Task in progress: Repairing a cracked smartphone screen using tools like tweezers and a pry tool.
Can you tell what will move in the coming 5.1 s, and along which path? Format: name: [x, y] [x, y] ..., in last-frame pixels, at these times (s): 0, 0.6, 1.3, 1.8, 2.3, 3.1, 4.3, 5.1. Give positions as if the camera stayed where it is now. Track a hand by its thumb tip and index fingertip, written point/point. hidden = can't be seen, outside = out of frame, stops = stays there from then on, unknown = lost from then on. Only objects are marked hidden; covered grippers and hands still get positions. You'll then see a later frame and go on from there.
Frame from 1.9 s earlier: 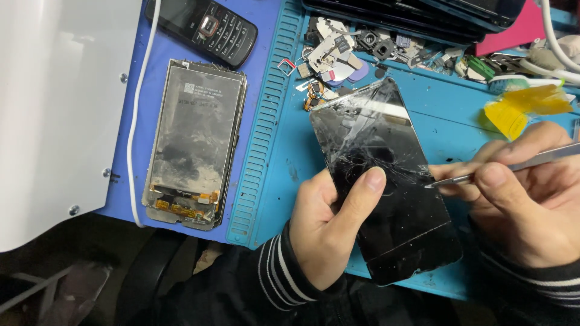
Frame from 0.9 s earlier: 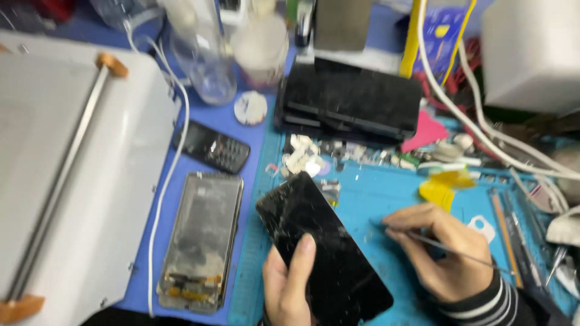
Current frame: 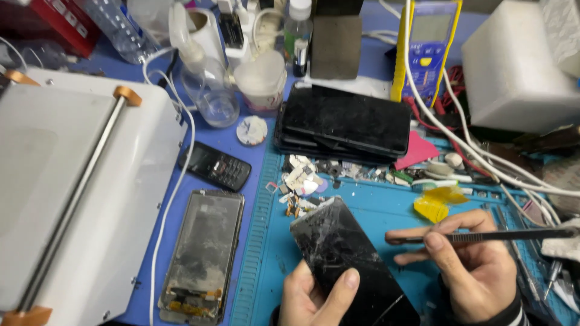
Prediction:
cracked black smartphone screen: [355, 273] [348, 266] [343, 257] [343, 258] [342, 259] [343, 260] [343, 261] [347, 257]
metal scalpel pry tool: [485, 236] [457, 236] [449, 238] [448, 240] [444, 242] [439, 238] [437, 235] [443, 236]
left hand: [352, 280]/[353, 260] [351, 276]/[352, 259] [349, 272]/[352, 254] [349, 273]/[351, 253] [349, 272]/[350, 257] [346, 269]/[354, 250] [350, 272]/[354, 251] [354, 272]/[355, 255]
right hand: [434, 239]/[443, 232] [427, 237]/[441, 233] [441, 239]/[446, 219] [440, 241]/[445, 224] [431, 242]/[436, 227] [421, 245]/[433, 229] [419, 243]/[425, 237] [427, 240]/[438, 229]

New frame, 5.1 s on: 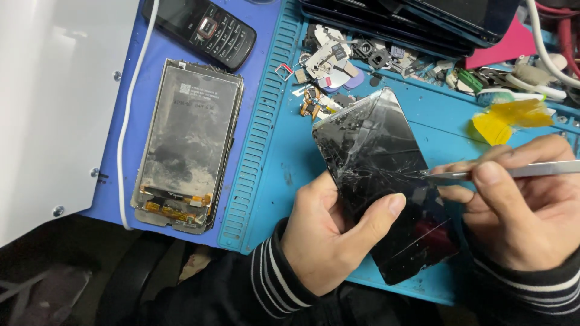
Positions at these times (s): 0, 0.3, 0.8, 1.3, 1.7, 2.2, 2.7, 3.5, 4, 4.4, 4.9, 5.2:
cracked black smartphone screen: [387, 185] [387, 185] [386, 185] [387, 184] [390, 184] [418, 167] [449, 134] [399, 166] stops
metal scalpel pry tool: [517, 171] [523, 172] [519, 169] [512, 172] [510, 171] [524, 171] [556, 157] [541, 158] [534, 158] [529, 159] stops
left hand: [395, 206]/[399, 183] [395, 207]/[397, 182] [395, 206]/[396, 176] [396, 205]/[397, 175] [398, 207]/[412, 170] [421, 244]/[309, 108] [332, 177]/[291, 122] [394, 210]/[392, 178] [397, 214]/[392, 186] [395, 212]/[391, 187] stops
right hand: [488, 173]/[510, 161] [498, 170]/[524, 155] [501, 168]/[525, 148] [486, 172]/[511, 154] [480, 178]/[501, 165] [487, 172]/[518, 163] [537, 155]/[562, 141] [513, 160]/[524, 146] [522, 159]/[531, 142] stops

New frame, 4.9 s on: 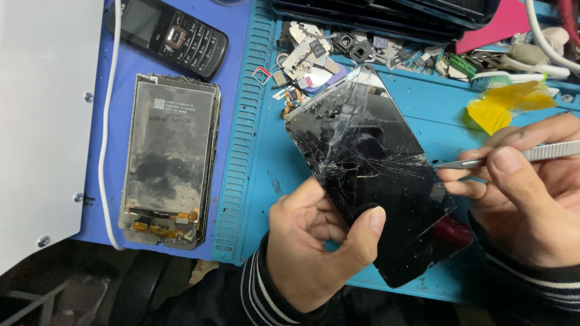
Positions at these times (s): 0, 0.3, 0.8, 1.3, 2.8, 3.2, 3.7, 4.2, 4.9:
cracked black smartphone screen: [379, 175] [379, 175] [379, 176] [379, 176] [383, 188] [374, 184] [391, 211] [395, 218] [392, 220]
metal scalpel pry tool: [521, 157] [520, 156] [523, 156] [524, 157] [523, 157] [561, 140] [569, 140] [548, 146] [509, 153]
left hand: [374, 226]/[372, 200] [377, 227]/[371, 201] [375, 228]/[370, 202] [375, 228]/[370, 205] [375, 241]/[376, 212] [372, 234]/[363, 200] [379, 253]/[378, 228] [378, 259]/[379, 241] [369, 238]/[388, 215]
right hand: [508, 158]/[519, 135] [509, 155]/[519, 133] [510, 156]/[521, 133] [508, 157]/[521, 136] [504, 160]/[516, 139] [540, 141]/[560, 117] [535, 142]/[550, 118] [517, 149]/[527, 130] [449, 183]/[471, 157]

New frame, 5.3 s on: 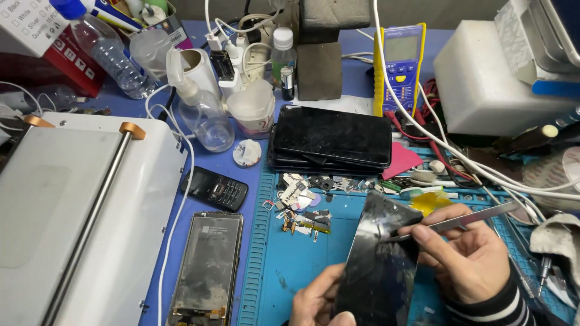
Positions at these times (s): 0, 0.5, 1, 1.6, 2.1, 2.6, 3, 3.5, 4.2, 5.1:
cracked black smartphone screen: [379, 267] [374, 235] [369, 236] [329, 287] [349, 263] [326, 291] [317, 288] [311, 282] stops
metal scalpel pry tool: [451, 223] [465, 219] [463, 216] [436, 268] [458, 266] [446, 261] [439, 236] [437, 247] [432, 254] [432, 255]
left hand: [352, 319]/[358, 270] [355, 303]/[370, 280] [318, 277]/[336, 263] [352, 293]/[321, 228] outside/[379, 290] [340, 296]/[334, 267] [342, 298]/[339, 273] [335, 290]/[329, 261] [338, 290]/[339, 277] [339, 289]/[339, 278]
right hand: [423, 234]/[427, 223] [434, 230]/[440, 217] [426, 225]/[434, 217] [389, 286]/[400, 275] [411, 277]/[427, 264] [395, 286]/[406, 274] [419, 241]/[429, 231] [434, 249]/[439, 229] [429, 254]/[433, 235] [428, 255]/[433, 238]

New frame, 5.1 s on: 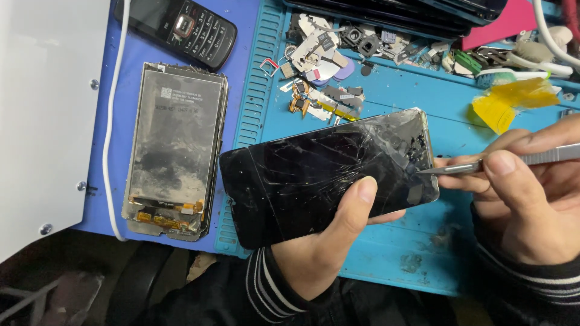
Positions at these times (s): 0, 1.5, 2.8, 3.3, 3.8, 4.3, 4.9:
cracked black smartphone screen: [330, 178] [339, 186] [339, 178] [345, 174] [336, 174] [338, 180] [339, 175]
metal scalpel pry tool: [512, 162] [512, 169] [503, 175] [526, 165] [524, 221] [537, 168] [545, 150]
left hand: [375, 196]/[377, 179] [368, 202]/[363, 159] [378, 195]/[367, 128] [379, 199]/[371, 127] [376, 197]/[333, 105] [373, 202]/[357, 124] [373, 199]/[351, 117]
right hand: [506, 161]/[527, 138] [496, 168]/[517, 150] [465, 183]/[492, 165] [481, 164]/[521, 149] [456, 191]/[482, 195] [507, 155]/[541, 147] [517, 143]/[546, 130]

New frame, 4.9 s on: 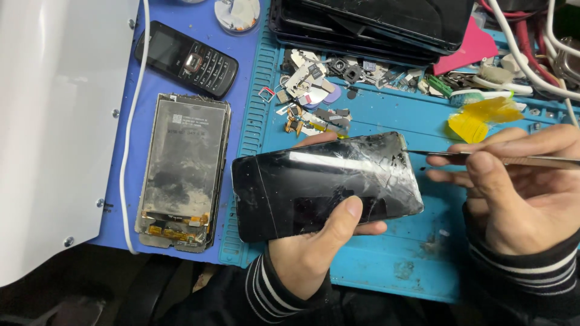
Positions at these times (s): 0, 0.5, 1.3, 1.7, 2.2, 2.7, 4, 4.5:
cracked black smartphone screen: [327, 187] [327, 186] [329, 190] [331, 192] [333, 195] [339, 197] [319, 195] [321, 192]
metal scalpel pry tool: [507, 159] [507, 160] [508, 157] [521, 142] outside outside [538, 114] [516, 121]
left hand: [357, 206]/[335, 136] [352, 206]/[330, 135] [357, 216]/[346, 156] [357, 218]/[348, 147] [360, 214]/[351, 144] [363, 217]/[357, 144] [335, 208]/[330, 142] [339, 205]/[331, 139]
right hand: [483, 154]/[506, 143] [470, 160]/[494, 152] [476, 158]/[496, 148] [495, 144]/[523, 131] [568, 67]/outside [527, 62]/[537, 53] [488, 108]/[508, 99] [473, 123]/[486, 112]

